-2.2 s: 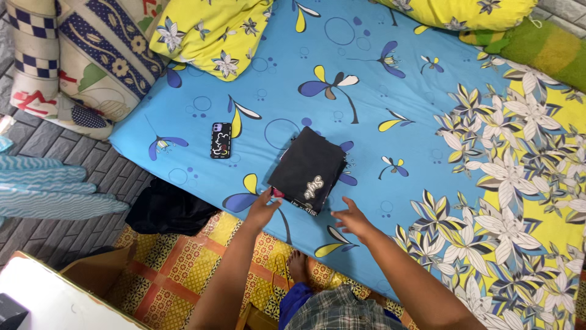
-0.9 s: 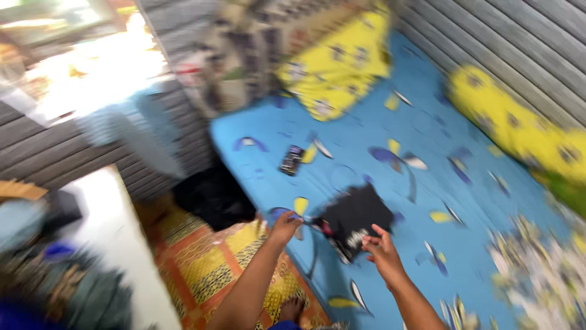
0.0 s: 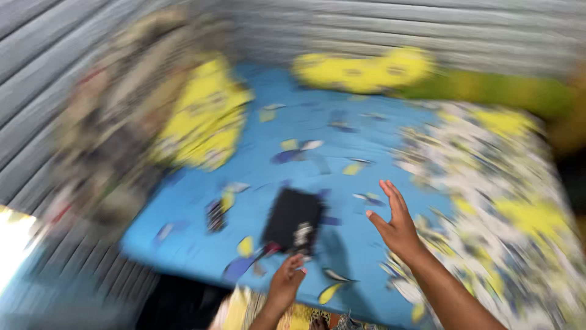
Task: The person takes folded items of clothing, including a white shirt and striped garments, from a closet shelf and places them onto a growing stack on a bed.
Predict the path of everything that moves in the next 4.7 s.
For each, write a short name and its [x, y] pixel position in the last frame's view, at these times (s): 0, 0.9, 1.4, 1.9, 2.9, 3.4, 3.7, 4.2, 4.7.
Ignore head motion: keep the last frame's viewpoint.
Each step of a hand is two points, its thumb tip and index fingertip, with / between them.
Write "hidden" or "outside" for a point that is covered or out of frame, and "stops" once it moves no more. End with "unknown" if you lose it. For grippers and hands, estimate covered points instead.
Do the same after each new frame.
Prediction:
left hand: [304, 272]/[300, 257] outside outside outside outside outside outside outside outside
right hand: [369, 213]/[381, 183] outside outside outside outside outside outside outside outside

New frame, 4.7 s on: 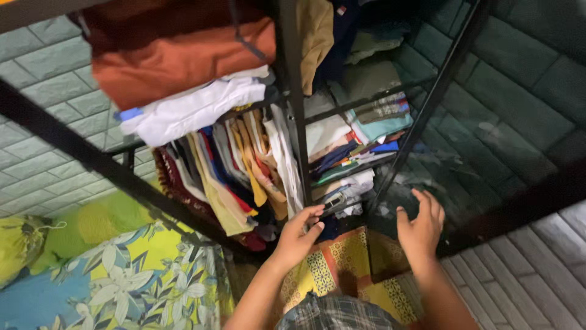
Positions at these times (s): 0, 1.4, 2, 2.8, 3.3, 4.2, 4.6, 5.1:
folded white button-up shirt: [325, 128] [348, 122] [362, 218] [311, 261] [298, 268] [312, 267] [320, 288] [343, 255]
left hand: [321, 225]/[322, 207] [346, 159]/[344, 162] [344, 218]/[355, 217] [286, 279]/[298, 264] [264, 297]/[277, 265] [309, 313]/[279, 287] [293, 316]/[282, 288] [327, 279]/[305, 251]
right hand: [400, 210]/[414, 193] [369, 141]/[371, 143] [382, 270]/[373, 259] [343, 251]/[324, 238] [330, 246]/[303, 233] [323, 245]/[295, 227] [337, 262]/[305, 237] [362, 237]/[331, 211]

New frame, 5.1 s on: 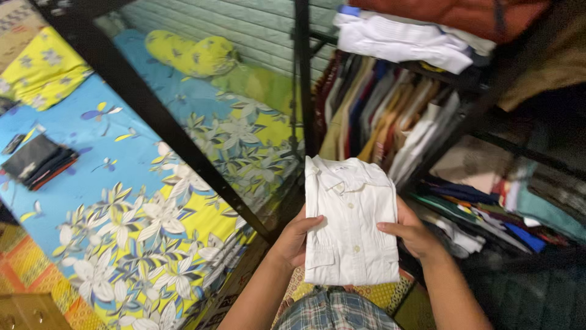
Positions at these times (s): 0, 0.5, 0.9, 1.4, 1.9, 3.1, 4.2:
folded white button-up shirt: [351, 222] [367, 235] [374, 240] [381, 248] [383, 254] [391, 254] [380, 230]
left hand: [323, 219]/[327, 194] [342, 225]/[347, 203] [350, 228]/[355, 205] [359, 230]/[364, 211] [360, 226]/[369, 220] [376, 238]/[379, 214] [349, 224]/[361, 192]
right hand: [379, 225]/[375, 188] [398, 242]/[392, 203] [405, 248]/[399, 207] [410, 256]/[403, 220] [410, 267]/[403, 234] [399, 252]/[407, 215] [429, 215]/[400, 209]

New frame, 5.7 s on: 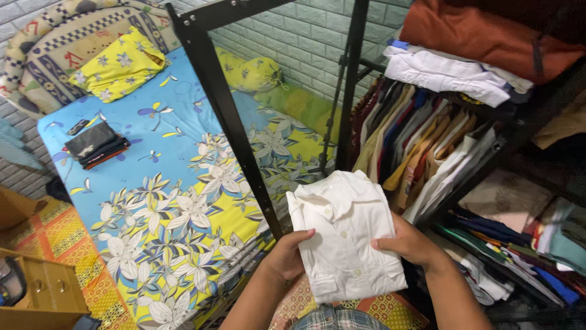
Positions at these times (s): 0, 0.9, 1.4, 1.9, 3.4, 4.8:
folded white button-up shirt: [346, 237] [365, 208] [350, 236] [274, 273] outside outside
left hand: [311, 231]/[330, 229] [326, 203]/[345, 200] [309, 228]/[332, 221] [219, 303]/[235, 276] outside outside
right hand: [374, 243]/[362, 212] [398, 263]/[395, 238] [384, 249]/[364, 225] [299, 262]/[278, 235] outside outside

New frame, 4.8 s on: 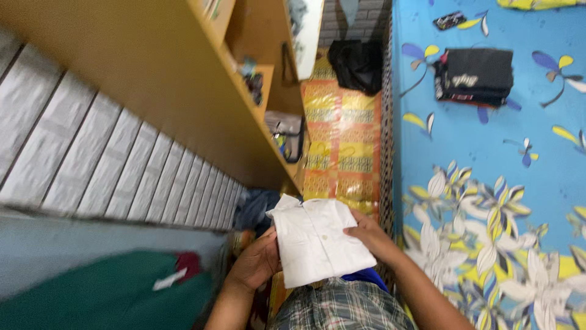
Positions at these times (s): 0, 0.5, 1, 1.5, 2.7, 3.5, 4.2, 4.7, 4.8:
folded white button-up shirt: [319, 241] [400, 173] [453, 167] [422, 106] [457, 104] [546, 72] [514, 95] stops
left hand: [273, 232]/[291, 221] [374, 152]/[381, 143] [441, 120]/[450, 122] [413, 52]/[425, 63] [465, 52]/[470, 66] [542, 32]/[559, 38] [479, 42]/[478, 54] outside [504, 1]/[519, 3]
right hand: [346, 232]/[340, 210] [433, 165]/[426, 151] [488, 165]/[489, 156] [444, 98]/[456, 98] [480, 101]/[491, 106] [551, 67]/[581, 70] [468, 108]/[481, 118] [550, 14]/outside [554, 6]/outside

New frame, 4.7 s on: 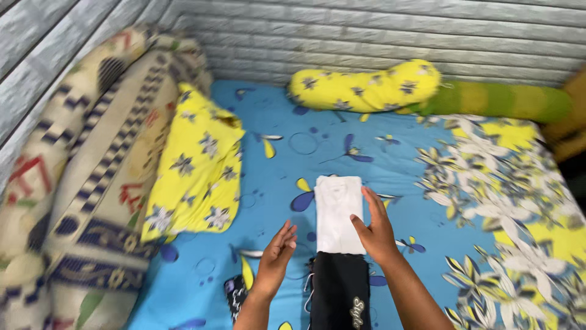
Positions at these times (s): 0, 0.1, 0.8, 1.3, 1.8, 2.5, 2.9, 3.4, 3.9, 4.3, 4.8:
left hand: [294, 243]/[289, 223] [303, 245]/[299, 224] [457, 322]/[463, 294] outside outside outside outside outside outside outside outside
right hand: [353, 216]/[363, 190] [363, 221]/[378, 192] outside outside outside outside outside outside outside outside outside

